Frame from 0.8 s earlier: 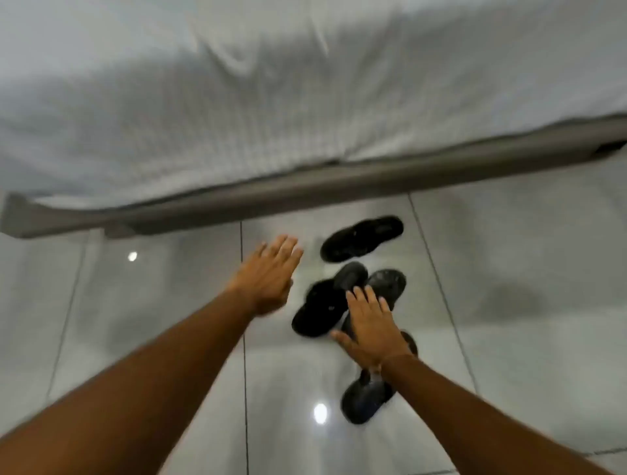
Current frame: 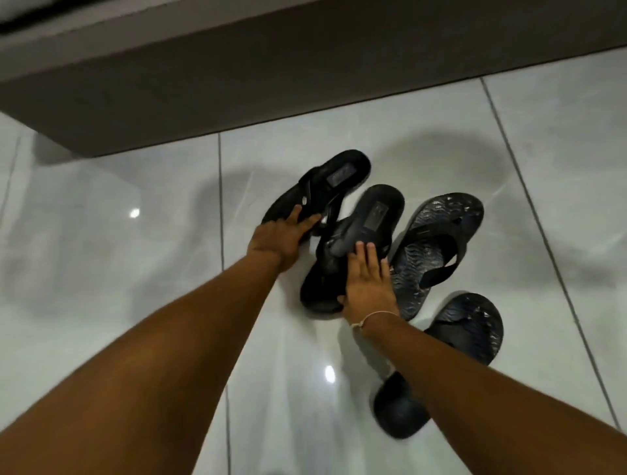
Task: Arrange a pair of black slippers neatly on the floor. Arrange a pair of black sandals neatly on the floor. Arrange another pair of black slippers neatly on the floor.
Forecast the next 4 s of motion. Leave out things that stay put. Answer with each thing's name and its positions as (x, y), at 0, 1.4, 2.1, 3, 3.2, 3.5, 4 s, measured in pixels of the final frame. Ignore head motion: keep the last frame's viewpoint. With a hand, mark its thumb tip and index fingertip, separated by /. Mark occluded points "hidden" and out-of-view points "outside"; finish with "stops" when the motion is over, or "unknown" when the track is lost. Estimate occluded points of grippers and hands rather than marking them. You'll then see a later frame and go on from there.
black slipper with silver stud: (315, 194) (233, 327) (233, 327) (233, 327) (233, 327) (233, 327) (249, 324)
black slipper with silver stud: (353, 249) (304, 307) stops
black textured flip-flop sandal: (434, 253) (452, 269) (538, 311) outside outside outside hidden
black textured flip-flop sandal: (446, 355) (473, 333) (486, 315) outside outside outside hidden
left hand: (297, 242)/(317, 212) (441, 352)/(467, 327) (477, 340)/(481, 277) outside/(611, 285) outside/(612, 286) outside/(624, 270) (220, 373)/(222, 300)
right hand: (340, 293)/(354, 246) (454, 279)/(479, 252) (555, 339)/(566, 290) outside outside outside (320, 356)/(306, 278)

